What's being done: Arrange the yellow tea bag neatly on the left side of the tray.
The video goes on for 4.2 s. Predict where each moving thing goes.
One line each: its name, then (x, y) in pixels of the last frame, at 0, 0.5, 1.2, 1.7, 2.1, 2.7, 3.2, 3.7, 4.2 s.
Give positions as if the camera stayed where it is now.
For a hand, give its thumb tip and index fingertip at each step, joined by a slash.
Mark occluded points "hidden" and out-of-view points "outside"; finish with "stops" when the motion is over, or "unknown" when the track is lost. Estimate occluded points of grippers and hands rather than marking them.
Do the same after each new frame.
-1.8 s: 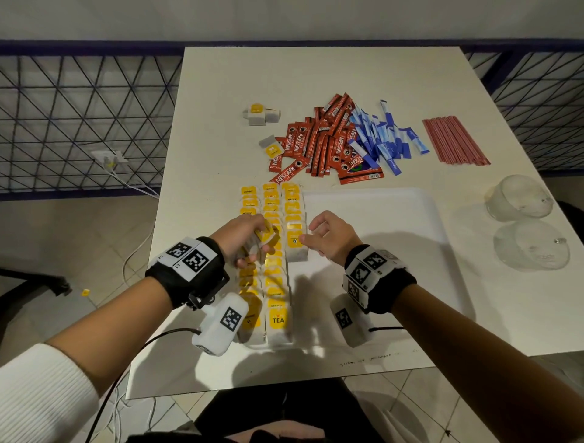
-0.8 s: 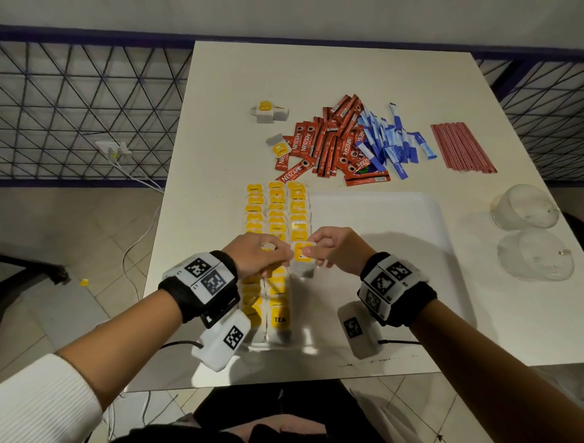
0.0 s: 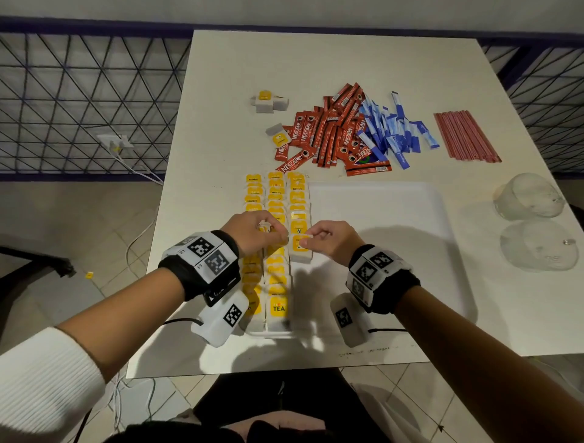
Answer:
yellow tea bag: hidden hidden (277, 225) (271, 219) (280, 201) (290, 216) (303, 223) (302, 243) (305, 267)
left hand: (288, 234)/(284, 231) (298, 241)/(292, 237) (282, 191)/(281, 218) (288, 161)/(302, 199) (283, 180)/(285, 200) (298, 224)/(285, 217) (300, 223)/(303, 214) (299, 242)/(290, 247) (289, 248)/(289, 246)
right hand: (298, 242)/(306, 240) (296, 236)/(315, 230) (295, 244)/(308, 237) (281, 215)/(291, 216) (283, 206)/(292, 207) (298, 210)/(304, 211) (304, 212)/(306, 212) (307, 232)/(310, 234) (306, 263)/(314, 261)

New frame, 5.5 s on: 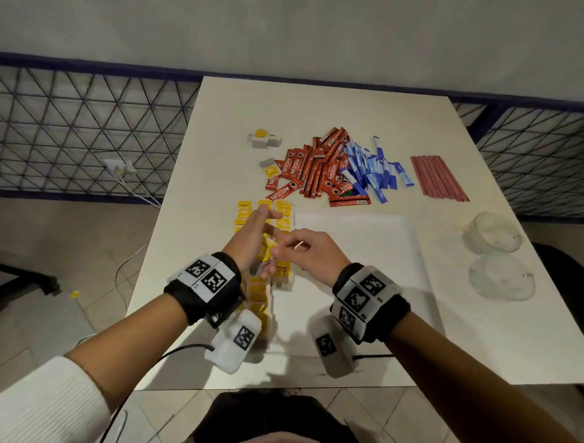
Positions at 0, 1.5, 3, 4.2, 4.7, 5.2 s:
yellow tea bag: (269, 247) (285, 289) (284, 291) (282, 284) stops
left hand: (263, 200)/(284, 215) (283, 287)/(278, 276) (281, 289)/(270, 303) (258, 203)/(252, 204) (265, 159)/(275, 157) (260, 169)/(267, 162)
right hand: (268, 249)/(276, 251) (286, 281)/(294, 284) (292, 286)/(294, 283) (297, 194)/(302, 196) (282, 140)/(286, 143) (254, 128)/(270, 123)

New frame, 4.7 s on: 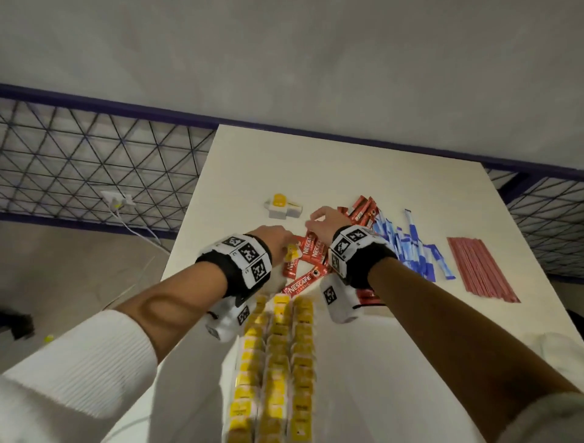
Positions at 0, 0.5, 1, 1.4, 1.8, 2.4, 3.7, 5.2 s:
yellow tea bag: (292, 251) (280, 254) (256, 265) (237, 280) (225, 288) hidden hidden hidden
small stack of yellow tea bags: (283, 206) (278, 209) (278, 229) (273, 247) (257, 314) (289, 390) (254, 433) outside
yellow tea bag: hidden hidden hidden hidden hidden hidden (326, 407) outside
left hand: (286, 246)/(297, 239) (277, 247)/(285, 234) (258, 267)/(246, 254) (238, 290)/(226, 284) (228, 311)/(244, 297) (296, 359)/(306, 357) (281, 398)/(279, 388) outside
right hand: (307, 222)/(310, 221) (272, 196)/(290, 187) (270, 227)/(273, 217) (259, 243)/(261, 232) (238, 306)/(242, 288) (307, 361)/(312, 339) (322, 377)/(323, 382) (338, 441)/outside

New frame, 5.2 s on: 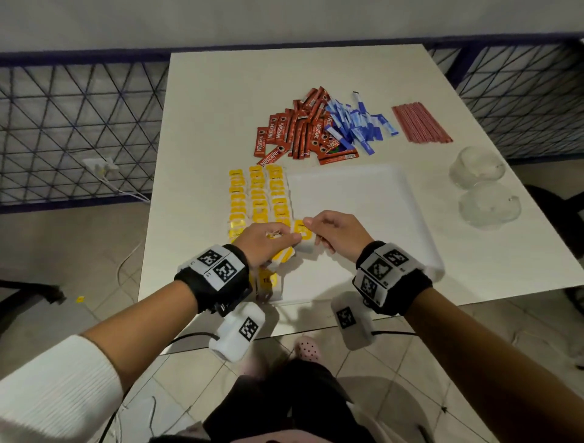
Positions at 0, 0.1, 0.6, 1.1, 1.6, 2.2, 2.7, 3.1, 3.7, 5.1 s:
small stack of yellow tea bags: (281, 253) (281, 257) (253, 263) (239, 256) (248, 248) (259, 233) (257, 251) (259, 261) (241, 258) (264, 248)
yellow tea bag: (304, 234) (303, 238) (292, 266) (285, 246) (286, 250) (286, 250) hidden hidden hidden hidden
yellow tea bag: hidden hidden hidden hidden hidden (284, 230) (283, 239) (288, 250) (290, 253) hidden
left hand: (302, 232)/(292, 244) (302, 235)/(292, 249) (266, 232)/(269, 244) (250, 228)/(252, 239) (261, 221)/(260, 228) (291, 236)/(279, 221) (277, 236)/(268, 237) (281, 247)/(279, 248) (257, 246)/(260, 240) (287, 239)/(266, 241)
right hand: (303, 217)/(309, 230) (300, 225)/(305, 233) (288, 259)/(290, 257) (281, 239)/(284, 237) (278, 218)/(284, 230) (290, 219)/(287, 224) (283, 231)/(286, 232) (289, 245)/(291, 240) (288, 249)/(290, 246) (291, 234)/(297, 236)

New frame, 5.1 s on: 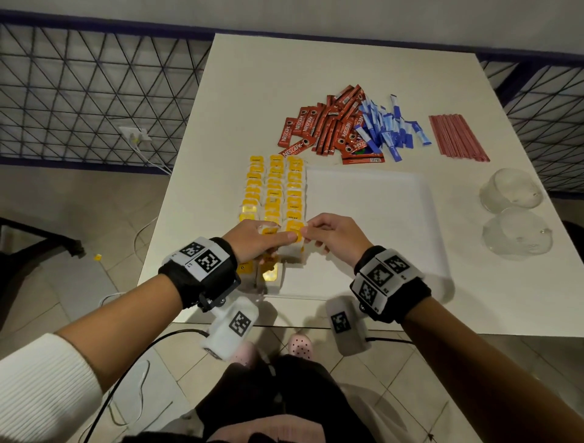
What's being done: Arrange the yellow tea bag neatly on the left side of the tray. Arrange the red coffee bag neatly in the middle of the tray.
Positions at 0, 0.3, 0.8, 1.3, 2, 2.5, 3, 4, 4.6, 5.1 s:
small stack of yellow tea bags: (270, 237) (273, 258) (267, 254) hidden hidden hidden hidden hidden hidden hidden
yellow tea bag: (294, 232) (300, 257) (293, 259) (291, 256) (291, 256) (291, 256) hidden hidden hidden hidden
yellow tea bag: hidden hidden hidden (258, 249) (283, 240) (296, 271) (293, 269) (295, 274) hidden hidden
left hand: (294, 232)/(275, 231) (296, 257)/(286, 258) (282, 254)/(271, 258) (276, 210)/(286, 248) (293, 248)/(300, 239) (289, 272)/(287, 265) (293, 279)/(287, 256) (298, 153)/(288, 155) (278, 122)/(273, 125) (295, 120)/(285, 130)
right hand: (299, 228)/(305, 231) (303, 251)/(310, 254) (300, 251)/(302, 255) (299, 235)/(306, 237) (288, 239)/(296, 241) (298, 267)/(304, 266) (293, 264)/(300, 262) (342, 156)/(352, 159) (325, 133)/(333, 133) (301, 123)/(335, 122)

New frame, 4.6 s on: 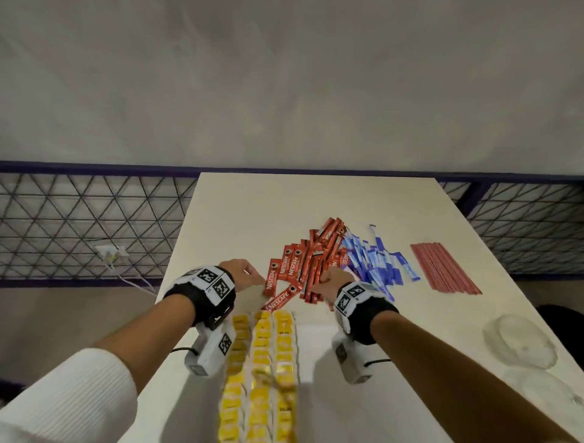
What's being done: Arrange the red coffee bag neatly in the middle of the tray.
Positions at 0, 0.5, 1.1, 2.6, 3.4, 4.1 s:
bunch of red coffee sachets: (303, 266) (294, 264) (288, 265) (343, 293) (343, 344) (343, 364)
left hand: (263, 279)/(257, 281) (280, 264)/(269, 271) (282, 262)/(284, 270) (310, 330)/(320, 316) (349, 308)/(346, 323) (352, 336)/(354, 356)
right hand: (312, 285)/(322, 290) (286, 268)/(320, 259) (291, 260)/(298, 262) (334, 281)/(328, 274) (338, 334)/(341, 292) (346, 347)/(337, 308)

